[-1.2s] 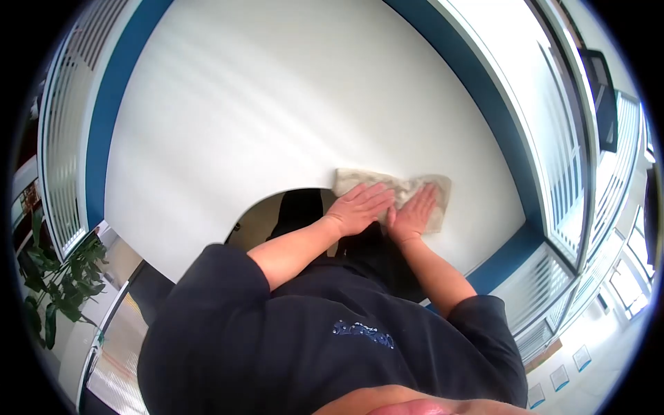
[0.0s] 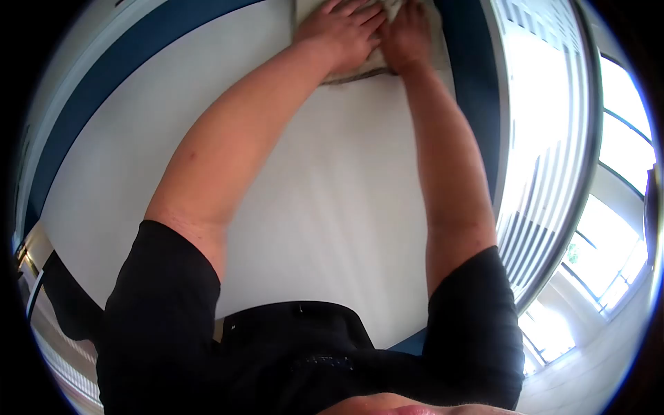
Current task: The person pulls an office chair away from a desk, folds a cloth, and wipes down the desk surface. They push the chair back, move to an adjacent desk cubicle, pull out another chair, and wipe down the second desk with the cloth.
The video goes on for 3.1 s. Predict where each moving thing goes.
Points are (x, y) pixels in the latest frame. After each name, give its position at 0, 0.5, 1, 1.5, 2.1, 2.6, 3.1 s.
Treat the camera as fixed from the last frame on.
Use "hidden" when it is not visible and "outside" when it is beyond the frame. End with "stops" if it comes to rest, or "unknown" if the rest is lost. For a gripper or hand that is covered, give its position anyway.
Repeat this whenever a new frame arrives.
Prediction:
beige cleaning cloth: (369, 37) (423, 81) (460, 121) (466, 181) (435, 179) outside hidden

